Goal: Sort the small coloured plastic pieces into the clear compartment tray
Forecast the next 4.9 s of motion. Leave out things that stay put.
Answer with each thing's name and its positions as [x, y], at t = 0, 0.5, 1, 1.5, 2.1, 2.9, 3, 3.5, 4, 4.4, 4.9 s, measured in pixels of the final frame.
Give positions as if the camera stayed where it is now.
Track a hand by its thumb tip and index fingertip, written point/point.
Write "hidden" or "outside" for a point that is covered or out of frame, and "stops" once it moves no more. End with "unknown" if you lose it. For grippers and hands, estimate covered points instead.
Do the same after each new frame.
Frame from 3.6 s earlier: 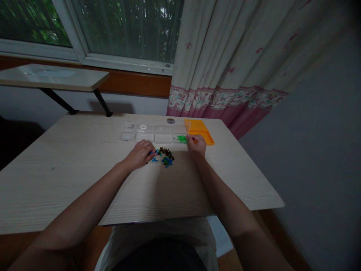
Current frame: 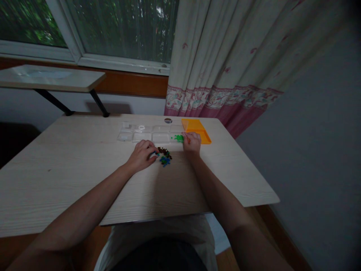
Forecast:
orange tweezers: [188, 140] [187, 140] [186, 140] [178, 142] [163, 152] [163, 153] [163, 153] [187, 139] stops
small green plastic piece: hidden hidden [158, 153] [154, 146] [155, 147] [156, 148] [156, 148] [180, 135] hidden hidden hidden
left hand: [157, 156]/[159, 153] [158, 156]/[159, 153] [158, 154]/[158, 153] [155, 146]/[154, 148] [156, 147]/[155, 150] [156, 147]/[157, 151] [156, 147]/[157, 151] [154, 145]/[157, 147] [154, 146]/[156, 146] [153, 150]/[156, 149] [152, 153]/[156, 150]
right hand: [184, 135]/[182, 133] [183, 135]/[180, 134] [182, 136]/[179, 134] [173, 139]/[171, 139] [158, 151]/[157, 149] [158, 151]/[158, 150] [158, 152]/[158, 151] [182, 135]/[180, 136] stops

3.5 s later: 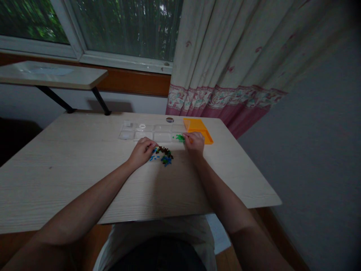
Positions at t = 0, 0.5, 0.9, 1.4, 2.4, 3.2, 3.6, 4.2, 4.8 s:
orange tweezers: [189, 139] [191, 139] [190, 139] [189, 140] [188, 140] [165, 151] [164, 152] [164, 151] [192, 138]
small green plastic piece: hidden hidden hidden hidden [157, 151] [157, 145] [158, 146] [157, 146] [186, 135]
left hand: [156, 144]/[158, 146] [156, 145]/[158, 146] [154, 150]/[158, 148] [154, 152]/[158, 149] [157, 151]/[156, 150] [156, 144]/[156, 147] [157, 145]/[157, 149] [157, 144]/[157, 149] [154, 143]/[155, 147]
right hand: [184, 135]/[182, 135] [188, 135]/[186, 133] [187, 135]/[185, 134] [186, 135]/[184, 134] [184, 136]/[181, 136] [159, 151]/[158, 146] [160, 151]/[159, 148] [162, 150]/[159, 149] [187, 135]/[186, 135]

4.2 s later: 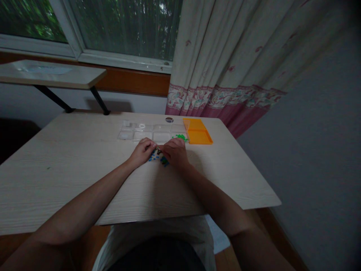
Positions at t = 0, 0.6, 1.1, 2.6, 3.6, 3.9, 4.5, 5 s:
orange tweezers: [164, 151] [191, 138] [190, 139] [189, 139] [186, 141] [164, 151] [162, 151] [166, 149]
small green plastic piece: [156, 146] [185, 135] hidden hidden hidden hidden hidden hidden
left hand: [156, 144]/[156, 149] [153, 143]/[154, 147] [154, 143]/[154, 148] [156, 152]/[159, 150] [159, 150]/[157, 151] [156, 144]/[155, 148] stops
right hand: [161, 150]/[158, 149] [187, 135]/[186, 135] [187, 135]/[185, 136] [186, 135]/[184, 136] [182, 136]/[180, 138] [158, 151]/[157, 146] [158, 150]/[157, 149] [163, 146]/[161, 145]

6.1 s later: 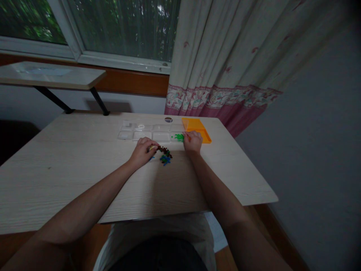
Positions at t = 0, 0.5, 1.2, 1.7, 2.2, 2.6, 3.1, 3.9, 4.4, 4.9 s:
orange tweezers: [188, 138] [188, 137] [188, 138] [183, 139] [162, 151] [162, 152] [195, 137] [189, 138] stops
small green plastic piece: hidden hidden [160, 153] [158, 148] [156, 146] [157, 146] [190, 132] hidden hidden hidden
left hand: [157, 147]/[159, 146] [158, 152]/[159, 150] [160, 153]/[160, 152] [158, 148]/[158, 150] [156, 144]/[156, 148] [157, 144]/[155, 149] [156, 145]/[157, 148] [160, 151]/[163, 147] [160, 156]/[167, 155] [160, 156]/[164, 154]
right hand: [185, 133]/[184, 134] [184, 134]/[183, 134] [184, 134]/[183, 134] [179, 136]/[178, 136] [157, 150]/[157, 147] [158, 150]/[157, 149] [191, 132]/[189, 132] [186, 133]/[185, 134] stops

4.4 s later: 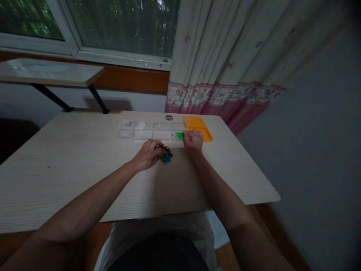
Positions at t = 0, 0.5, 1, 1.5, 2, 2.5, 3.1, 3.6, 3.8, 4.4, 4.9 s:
orange tweezers: [189, 137] [189, 137] [188, 137] [188, 137] [172, 146] [164, 150] [165, 150] [165, 151] [165, 151] [187, 138] [190, 137]
small green plastic piece: hidden hidden hidden [162, 154] [157, 146] [155, 145] [156, 145] [157, 146] [157, 146] [180, 133] hidden
left hand: [160, 155]/[167, 154] [161, 155]/[165, 152] [162, 156]/[165, 154] [162, 156]/[163, 155] [158, 145]/[157, 147] [157, 144]/[155, 139] [158, 145]/[158, 140] stops
right hand: [185, 133]/[184, 134] [185, 133]/[183, 134] [185, 133]/[183, 134] [185, 133]/[182, 134] [166, 144]/[165, 143] [159, 149]/[157, 145] [159, 149]/[158, 147] [160, 149]/[158, 147] [160, 149]/[159, 147] [183, 133]/[181, 133] [186, 133]/[185, 132]

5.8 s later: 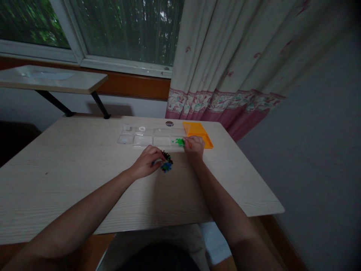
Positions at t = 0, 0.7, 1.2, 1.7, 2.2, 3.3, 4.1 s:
orange tweezers: [188, 144] [187, 144] [187, 144] [187, 144] [187, 145] [166, 156] [167, 155]
small green plastic piece: hidden hidden hidden hidden [162, 161] [158, 152] [158, 152]
left hand: [162, 162]/[165, 161] [165, 169]/[166, 163] [162, 164]/[160, 158] [161, 164]/[160, 159] [162, 164]/[161, 160] [159, 152]/[158, 154] [157, 151]/[158, 156]
right hand: [185, 140]/[184, 139] [183, 141]/[182, 140] [184, 140]/[182, 141] [183, 140]/[182, 141] [183, 141]/[181, 141] [160, 155]/[158, 152] [160, 154]/[158, 152]

